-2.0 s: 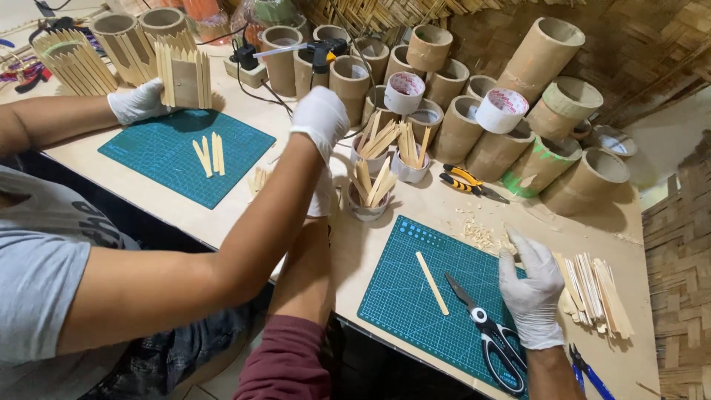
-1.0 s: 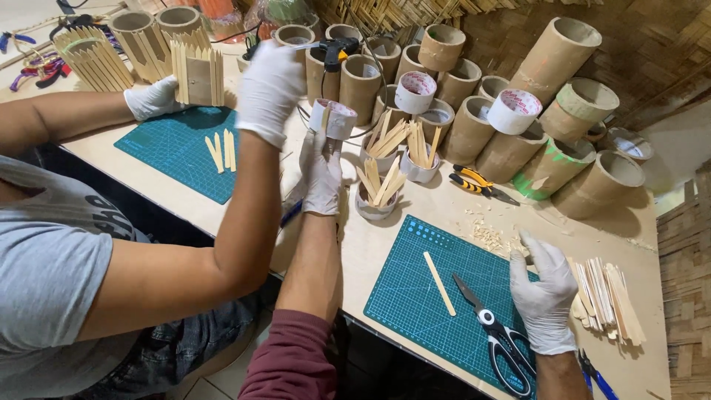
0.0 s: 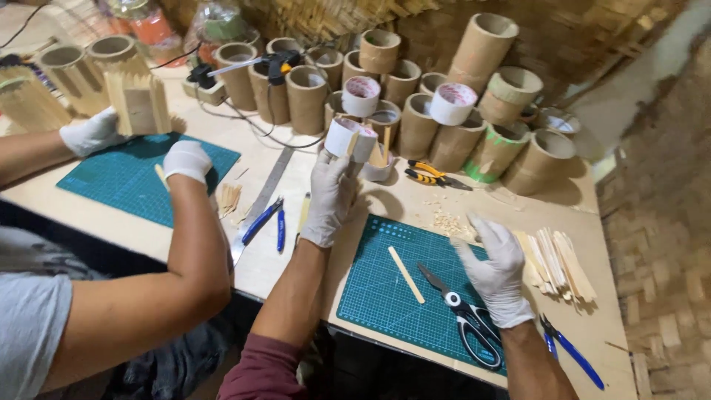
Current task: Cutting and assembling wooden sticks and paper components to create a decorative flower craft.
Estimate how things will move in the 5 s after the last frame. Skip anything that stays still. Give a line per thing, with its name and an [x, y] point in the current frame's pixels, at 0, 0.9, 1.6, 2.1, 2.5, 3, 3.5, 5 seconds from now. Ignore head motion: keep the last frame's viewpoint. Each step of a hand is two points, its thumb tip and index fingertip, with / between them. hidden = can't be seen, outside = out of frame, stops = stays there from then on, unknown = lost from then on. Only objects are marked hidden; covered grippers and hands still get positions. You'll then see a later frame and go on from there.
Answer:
white paper ring with attached wooden strip: [350, 139] [411, 176] [416, 180] [419, 183] [406, 175] [412, 178] [412, 179] [403, 128]
short wooden stick piece: [465, 236] [431, 204] [426, 205] [424, 206] [426, 207] [437, 208] [436, 211] [521, 222]
left hand: [353, 148]/[341, 134] [409, 185]/[412, 169] [407, 184]/[400, 179] [422, 180]/[418, 181] [420, 184]/[421, 167] [405, 179]/[405, 164] [424, 189]/[416, 165] [402, 144]/[405, 139]
right hand: [451, 238]/[467, 214] [410, 196]/[426, 157] [411, 199]/[423, 173] [404, 196]/[428, 165] [410, 198]/[426, 164] [412, 198]/[438, 167] [417, 199]/[435, 169] [506, 233]/[540, 200]

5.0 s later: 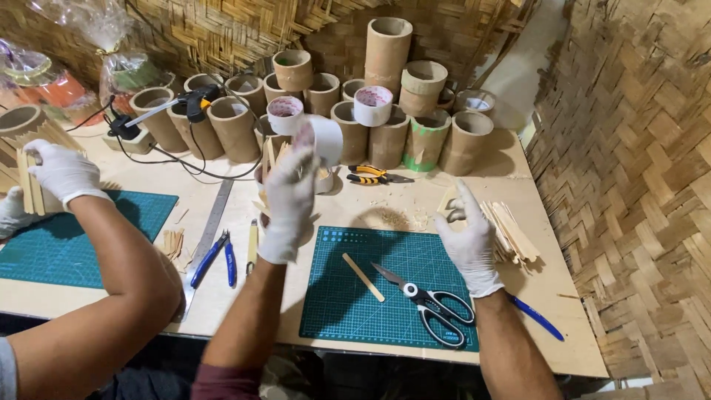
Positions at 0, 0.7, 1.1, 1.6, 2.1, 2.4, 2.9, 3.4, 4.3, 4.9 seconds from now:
white paper ring with attached wooden strip: [319, 140] [337, 74] [346, 75] [339, 91] [339, 91] [339, 91] [339, 91] hidden hidden hidden
long wooden craft stick: [363, 277] [363, 277] [363, 277] [363, 277] [363, 277] [365, 275] [369, 251] [364, 245] [370, 256] [359, 249]
short wooden stick piece: [448, 203] [433, 199] [428, 202] [397, 227] [327, 232] [329, 233] [347, 252] [363, 264] hidden hidden
left hand: [319, 156]/[319, 151] [334, 77]/[335, 73] [339, 83]/[341, 62] [398, 236]/[398, 229] [335, 236]/[334, 229] [336, 237]/[335, 234] [348, 245]/[345, 237] [366, 266]/[362, 253] [367, 273]/[366, 265] [362, 268]/[357, 261]
right hand: [438, 217]/[458, 179] [424, 214]/[440, 182] [418, 218]/[438, 184] [394, 249]/[400, 213] [422, 302]/[422, 288] [378, 295]/[382, 287] [369, 275]/[369, 269] [366, 273]/[363, 265] [363, 262]/[359, 252] [369, 267]/[364, 254]

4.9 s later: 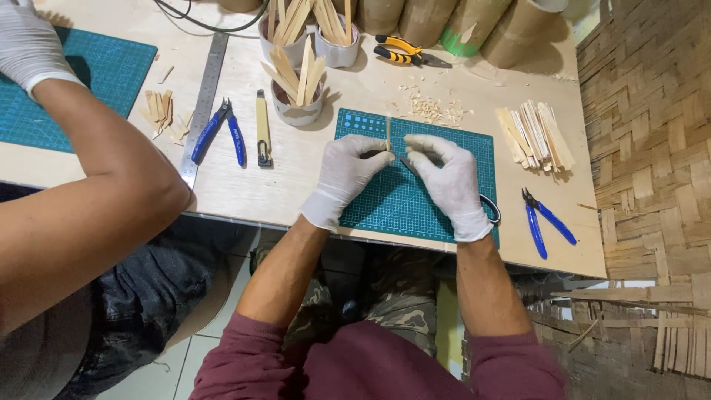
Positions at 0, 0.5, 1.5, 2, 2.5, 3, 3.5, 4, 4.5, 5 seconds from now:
black and white scissors: [480, 204] [480, 204] [480, 204] [480, 204] [480, 204] [449, 196] [481, 169] [474, 203] [443, 196] [437, 194]
long wooden craft stick: [389, 136] [373, 125] [373, 128] [379, 119] [378, 119] [403, 137] [402, 141] [405, 145] [411, 152] [411, 157]
left hand: [394, 155]/[390, 147] [399, 149]/[393, 150] [377, 138]/[387, 133] [395, 137]/[399, 131] [387, 136]/[394, 136] [397, 157]/[404, 158] [397, 160]/[406, 160] [395, 162]/[407, 160] [400, 170]/[411, 168] [401, 173]/[413, 175]
right hand: [407, 154]/[404, 138] [396, 162]/[397, 159] [381, 163]/[381, 164] [383, 158]/[383, 159] [400, 193]/[401, 180] [462, 224]/[468, 200] [490, 198]/[480, 172] [462, 246]/[458, 202] [439, 230]/[435, 196] [434, 217]/[434, 188]

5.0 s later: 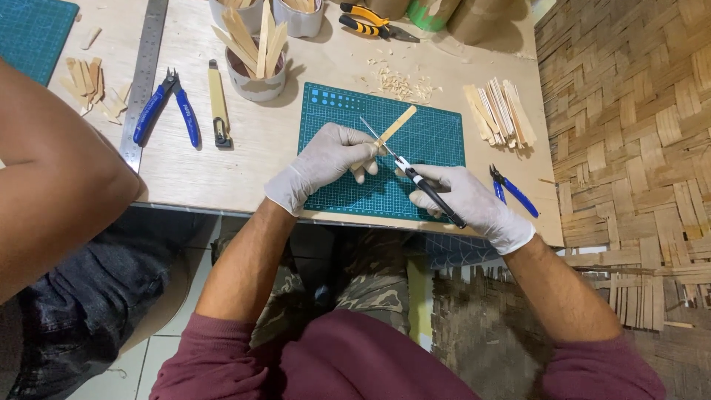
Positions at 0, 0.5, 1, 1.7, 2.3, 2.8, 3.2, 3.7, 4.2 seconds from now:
black and white scissors: [412, 174] [411, 174] [409, 173] [404, 160] [404, 160] [404, 160] [403, 155] [406, 161] [434, 163]
long wooden craft stick: [384, 137] [384, 139] [382, 141] [380, 141] [381, 142] [381, 140] [379, 143] [373, 131] [381, 115]
left hand: [376, 154]/[387, 155] [377, 156]/[389, 154] [377, 155]/[387, 154] [375, 155]/[385, 156] [375, 155]/[385, 156] [376, 156]/[385, 156] [373, 153]/[379, 158] [378, 149]/[379, 155] [375, 113]/[371, 126]
right hand: [410, 197]/[408, 169] [409, 199]/[401, 170] [408, 195]/[400, 175] [396, 177]/[402, 188] [397, 181]/[405, 190] [394, 179]/[397, 186] [398, 162]/[395, 178] [400, 169]/[401, 181] [429, 189]/[440, 159]

